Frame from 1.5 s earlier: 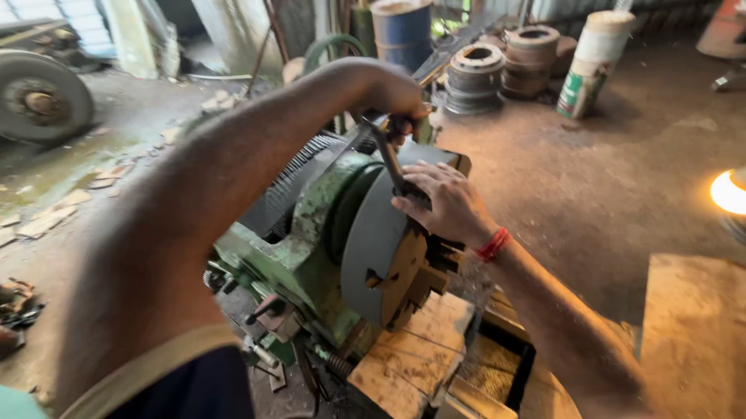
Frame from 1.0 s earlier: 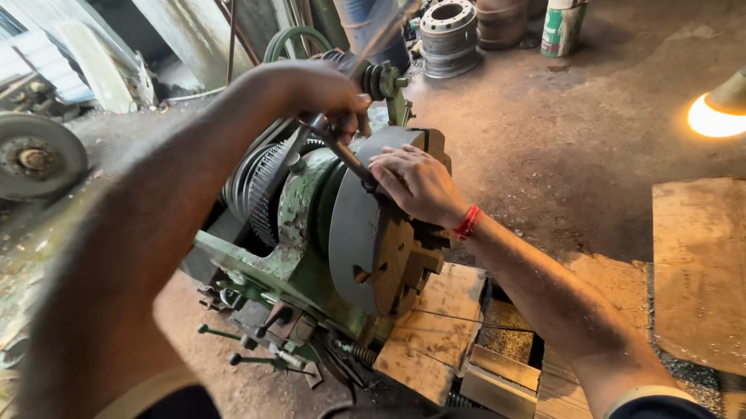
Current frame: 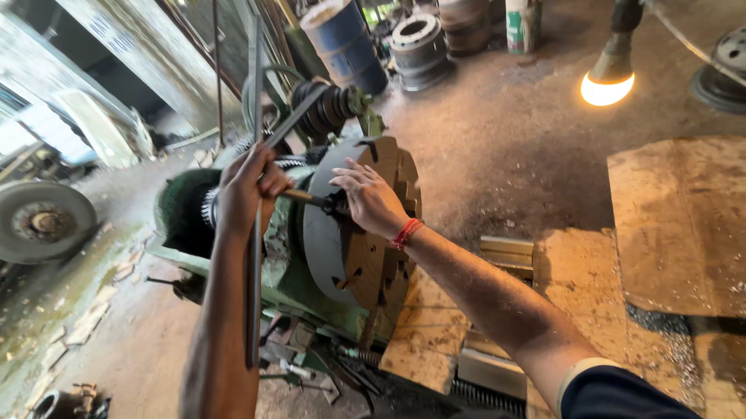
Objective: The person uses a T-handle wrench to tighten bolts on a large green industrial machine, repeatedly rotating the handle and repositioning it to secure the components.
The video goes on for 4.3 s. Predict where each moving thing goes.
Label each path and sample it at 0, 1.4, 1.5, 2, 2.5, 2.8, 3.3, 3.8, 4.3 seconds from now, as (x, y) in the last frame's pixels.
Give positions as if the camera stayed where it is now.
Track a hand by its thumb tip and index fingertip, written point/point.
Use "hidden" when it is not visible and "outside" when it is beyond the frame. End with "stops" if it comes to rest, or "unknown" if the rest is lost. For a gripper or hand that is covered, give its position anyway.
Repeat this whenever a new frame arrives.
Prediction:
steel T-handle chuck wrench: (261, 191) (252, 172) (270, 142) (292, 130) (293, 127) (278, 124) (268, 120) (276, 127) (284, 131)
left hand: (259, 138)/(269, 152) (265, 151)/(242, 167) (283, 119)/(257, 135) (307, 112)/(284, 119) (304, 109)/(291, 105) (249, 110)/(246, 130) (242, 114)/(254, 109) (260, 167)/(262, 182) (247, 215)/(287, 202)
right hand: (347, 182)/(335, 176) (369, 326)/(361, 321) (367, 325)/(358, 319) (362, 325)/(361, 322) (346, 304)/(329, 299) (293, 171)/(302, 149) (304, 158)/(308, 151) (303, 162)/(309, 157) (306, 165)/(319, 163)

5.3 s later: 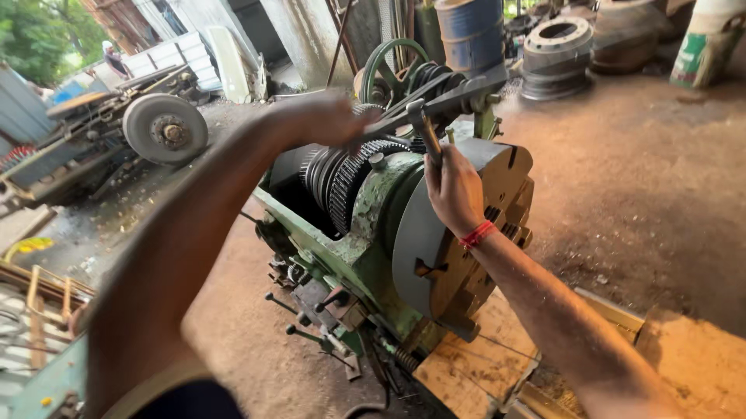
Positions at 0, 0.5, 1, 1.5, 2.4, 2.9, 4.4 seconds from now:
steel T-handle chuck wrench: (418, 113) (420, 113) (416, 113) (422, 109) (405, 112) (407, 108) (416, 134)
left hand: (388, 125)/(356, 159) (389, 132)/(354, 158) (395, 155)/(358, 162) (380, 194)/(332, 193) (390, 74)/(359, 99) (456, 79)/(460, 62) (458, 106)/(433, 105)

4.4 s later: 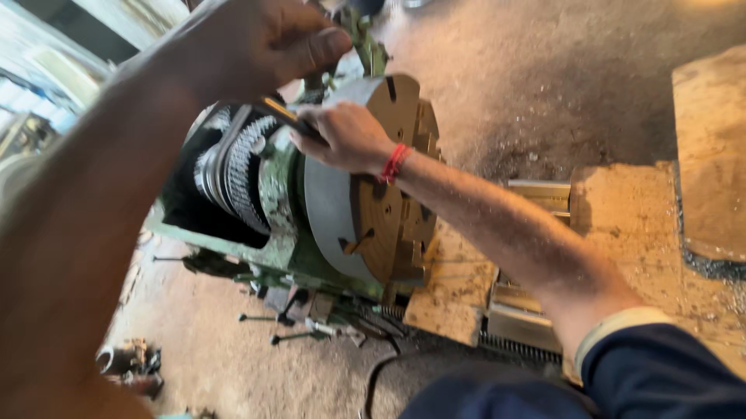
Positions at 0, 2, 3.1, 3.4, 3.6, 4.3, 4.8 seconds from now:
steel T-handle chuck wrench: (270, 107) (260, 74) (259, 75) (250, 78) (256, 67) (247, 81) (288, 87)
stepped steel chuck jaw: hidden (366, 158) (352, 131) (347, 127) (349, 126) (332, 122) (372, 132)
left hand: (296, 60)/(274, 66) (228, 89)/(216, 94) (244, 147)/(205, 169) (251, 29)/(234, 78) (280, 67)/(268, 98) (210, 81)/(208, 98) (294, 62)/(313, 24)
right hand: (299, 139)/(306, 133) (301, 118)/(314, 116) (347, 145)/(362, 107) (345, 148)/(359, 112) (344, 148)/(362, 114) (338, 149)/(350, 110) (342, 156)/(363, 124)

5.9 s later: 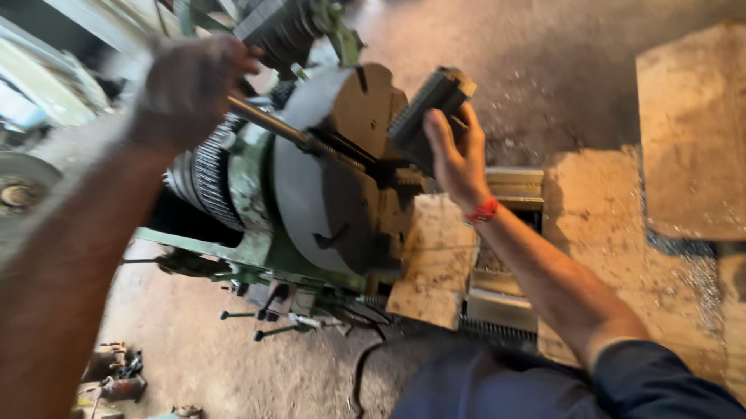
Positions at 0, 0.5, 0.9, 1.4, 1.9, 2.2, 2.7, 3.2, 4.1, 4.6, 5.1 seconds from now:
steel T-handle chuck wrench: (239, 105) (249, 108) (242, 108) (245, 60) (236, 64) (243, 58) (229, 26) (217, 75) (208, 69) (205, 110) (226, 114)
stepped steel chuck jaw: (430, 116) (420, 250) (483, 273) (508, 163) (448, 184) (340, 112) (297, 120) (314, 116) (332, 91) (324, 116) (336, 113)
left hand: (243, 61)/(247, 54) (273, 66)/(280, 83) (278, 60)/(283, 81) (258, 39)/(266, 80) (237, 31)/(247, 51) (236, 24)/(235, 28) (255, 49)/(245, 51) outside/(264, 31) (163, 79)/(201, 47) (203, 96)/(203, 73) (196, 53)/(219, 49)
right hand: (433, 127)/(432, 118) (425, 236)/(433, 231) (477, 253)/(474, 267) (552, 137)/(508, 139) (438, 159)/(450, 121) (313, 111)/(353, 58) (274, 139)/(303, 65) (300, 139)/(318, 62) (321, 125)/(323, 78) (309, 151)/(307, 89) (318, 152)/(318, 92)

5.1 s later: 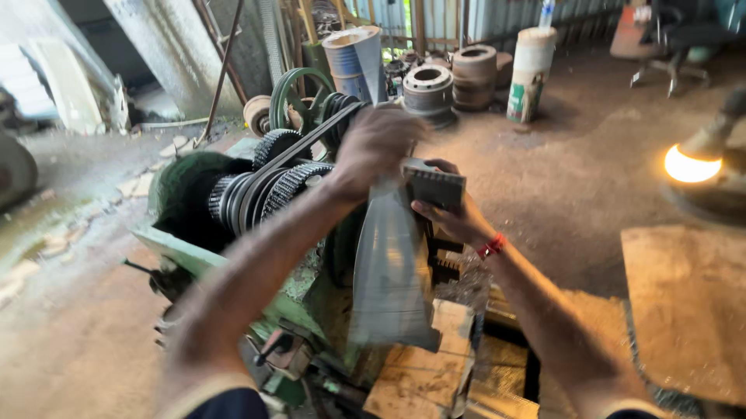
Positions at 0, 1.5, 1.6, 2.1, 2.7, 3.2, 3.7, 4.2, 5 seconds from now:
steel T-handle chuck wrench: (385, 157) (411, 150) (367, 149) (380, 170) (367, 160) (368, 147) (366, 154) (308, 246) outside
round grey lathe chuck: (402, 262) (402, 262) (402, 262) (402, 262) (402, 262) (402, 262) (402, 262) (406, 242) (392, 253)
stepped steel chuck jaw: (435, 186) (425, 198) (423, 201) (421, 207) (408, 213) (420, 212) (399, 208) (383, 263) (388, 354)
left hand: (395, 113)/(401, 116) (422, 129)/(421, 130) (401, 135)/(403, 135) (399, 129)/(395, 141) (400, 123)/(382, 140) (402, 110)/(382, 133) (392, 109)/(377, 135) (319, 232)/(312, 261) outside/(344, 381)
right hand: (414, 210)/(425, 168) (414, 224)/(420, 176) (412, 224)/(419, 174) (396, 363)/(393, 346) (428, 213)/(431, 198) (399, 303)/(399, 299) (424, 201)/(423, 193) (412, 264)/(404, 253) (405, 350)/(402, 338)

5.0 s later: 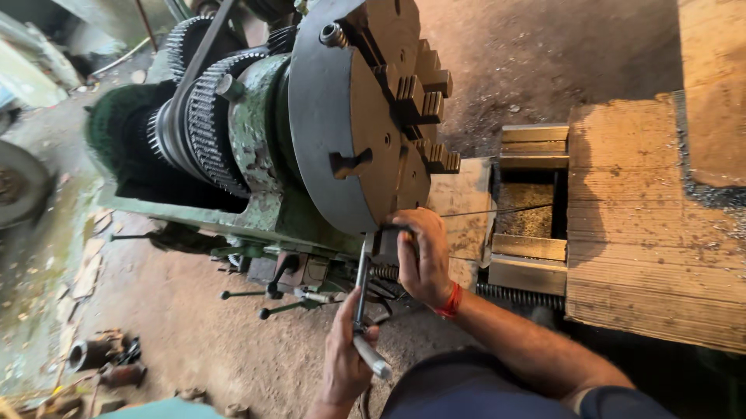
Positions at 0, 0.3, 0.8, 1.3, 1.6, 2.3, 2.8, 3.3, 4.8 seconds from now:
steel T-handle chuck wrench: (359, 326) (363, 328) (367, 325) (364, 333) (369, 322) (364, 328) (365, 329) (363, 325) outside
left hand: (371, 323)/(350, 286) (373, 312)/(355, 280) (370, 325)/(357, 267) (372, 349)/(347, 307) (364, 316)/(373, 301) (385, 325)/(360, 287) (338, 311)/(378, 290) (333, 305)/(373, 292) outside
right hand: (406, 240)/(396, 230) (413, 234)/(408, 225) (437, 262)/(431, 235) (417, 348)/(427, 340) (417, 334)/(424, 337) (423, 240)/(417, 225) (421, 234)/(416, 225) (415, 232)/(412, 220) (408, 251)/(403, 254)

